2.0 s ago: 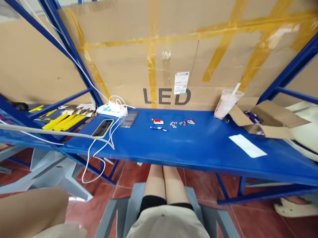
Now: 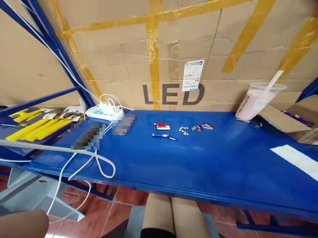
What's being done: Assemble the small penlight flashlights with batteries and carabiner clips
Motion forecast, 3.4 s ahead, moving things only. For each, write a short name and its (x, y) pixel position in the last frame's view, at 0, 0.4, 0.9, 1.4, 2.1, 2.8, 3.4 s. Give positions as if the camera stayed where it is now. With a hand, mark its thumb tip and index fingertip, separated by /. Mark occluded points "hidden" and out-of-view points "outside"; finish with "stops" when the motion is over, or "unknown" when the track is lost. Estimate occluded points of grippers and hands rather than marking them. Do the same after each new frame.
silver penlight body: (163, 129) (163, 129) (164, 130) (165, 130) (180, 137) (176, 138) (178, 140)

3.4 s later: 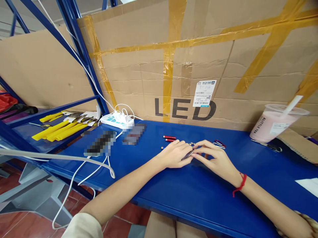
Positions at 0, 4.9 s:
silver penlight body: (188, 155) (179, 154)
left hand: (193, 157)/(191, 154) (172, 203)/(186, 198)
right hand: (195, 155)/(192, 155) (179, 152)/(180, 150)

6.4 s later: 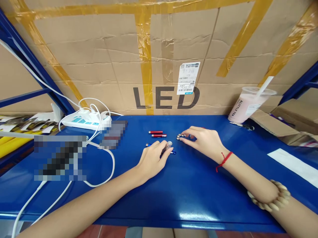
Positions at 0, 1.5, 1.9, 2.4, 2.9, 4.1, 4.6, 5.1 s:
silver penlight body: (166, 147) (169, 151) (169, 148) (175, 155) (176, 156) (166, 150) (166, 146) (168, 147)
button cell battery: hidden (179, 140) (180, 140) (180, 140) (180, 139) (173, 148) hidden hidden
left hand: (171, 148)/(166, 153) (172, 152)/(167, 157) (171, 148)/(168, 154) (176, 155)/(175, 159) (178, 157)/(176, 159) (174, 151)/(174, 150) (171, 148)/(172, 146) (174, 149)/(174, 147)
right hand: (182, 137)/(183, 136) (180, 140)/(180, 139) (181, 141)/(184, 141) (182, 139)/(183, 140) (182, 139)/(183, 140) (176, 151)/(174, 151) (183, 138)/(181, 136) (181, 139)/(180, 140)

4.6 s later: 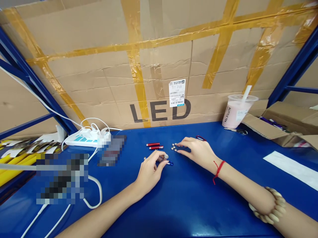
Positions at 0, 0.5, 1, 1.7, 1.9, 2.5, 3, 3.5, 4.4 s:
silver penlight body: (162, 159) (164, 159) (166, 162) (167, 165) (165, 164) (165, 163) stops
silver penlight end cap: hidden hidden hidden hidden hidden hidden (188, 144) (183, 148) (171, 156)
button cell battery: (175, 150) (176, 151) (175, 152) (174, 157) (174, 159) (169, 159) hidden hidden hidden
left hand: (166, 160)/(167, 158) (169, 161)/(169, 159) (170, 163)/(170, 162) (172, 168)/(172, 166) (170, 165)/(171, 164) (168, 162)/(173, 161) (169, 161)/(170, 159) (169, 164)/(171, 161) (167, 161)/(170, 160)
right hand: (178, 149)/(177, 146) (177, 150)/(176, 151) (176, 152)/(175, 151) (174, 156)/(175, 155) (175, 157)/(177, 158) (169, 162)/(170, 162) (188, 132)/(186, 131) (187, 143)/(187, 144) (173, 154)/(173, 155)

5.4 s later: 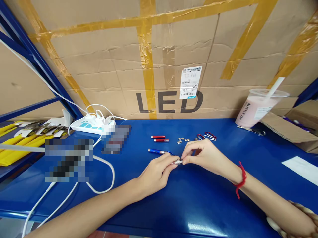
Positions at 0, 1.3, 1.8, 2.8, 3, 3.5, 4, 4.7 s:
silver penlight body: (173, 163) (175, 162) (171, 163) (169, 159) (170, 159) (170, 162) (169, 160) (169, 158)
left hand: (174, 163)/(181, 163) (174, 163)/(184, 157) (177, 164)/(185, 161) (176, 159)/(180, 158) (176, 160)/(180, 159) (175, 161)/(174, 167) (174, 160)/(178, 159) (174, 158)/(178, 156)
right hand: (180, 160)/(182, 162) (183, 159)/(182, 164) (176, 163)/(180, 169) (183, 156)/(180, 157) (183, 156)/(181, 160) (180, 159)/(180, 162) (176, 158)/(178, 161) (176, 156)/(178, 158)

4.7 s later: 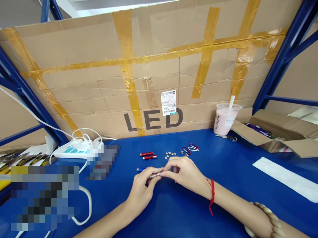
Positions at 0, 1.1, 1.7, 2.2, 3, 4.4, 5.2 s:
silver penlight body: (155, 175) (152, 170) (154, 173) (152, 173) (150, 169) stops
silver penlight end cap: (162, 173) hidden (160, 170) (162, 161) hidden hidden hidden
left hand: (160, 175)/(163, 172) (158, 169)/(160, 167) (159, 171)/(163, 171) (158, 170)/(160, 166) (154, 168)/(158, 168) (154, 166)/(157, 167) (158, 168)/(161, 164)
right hand: (160, 172)/(163, 174) (164, 169)/(162, 165) (162, 170)/(160, 170) (164, 163)/(163, 160) (164, 169)/(158, 163) (167, 164)/(162, 165) (167, 172)/(169, 169)

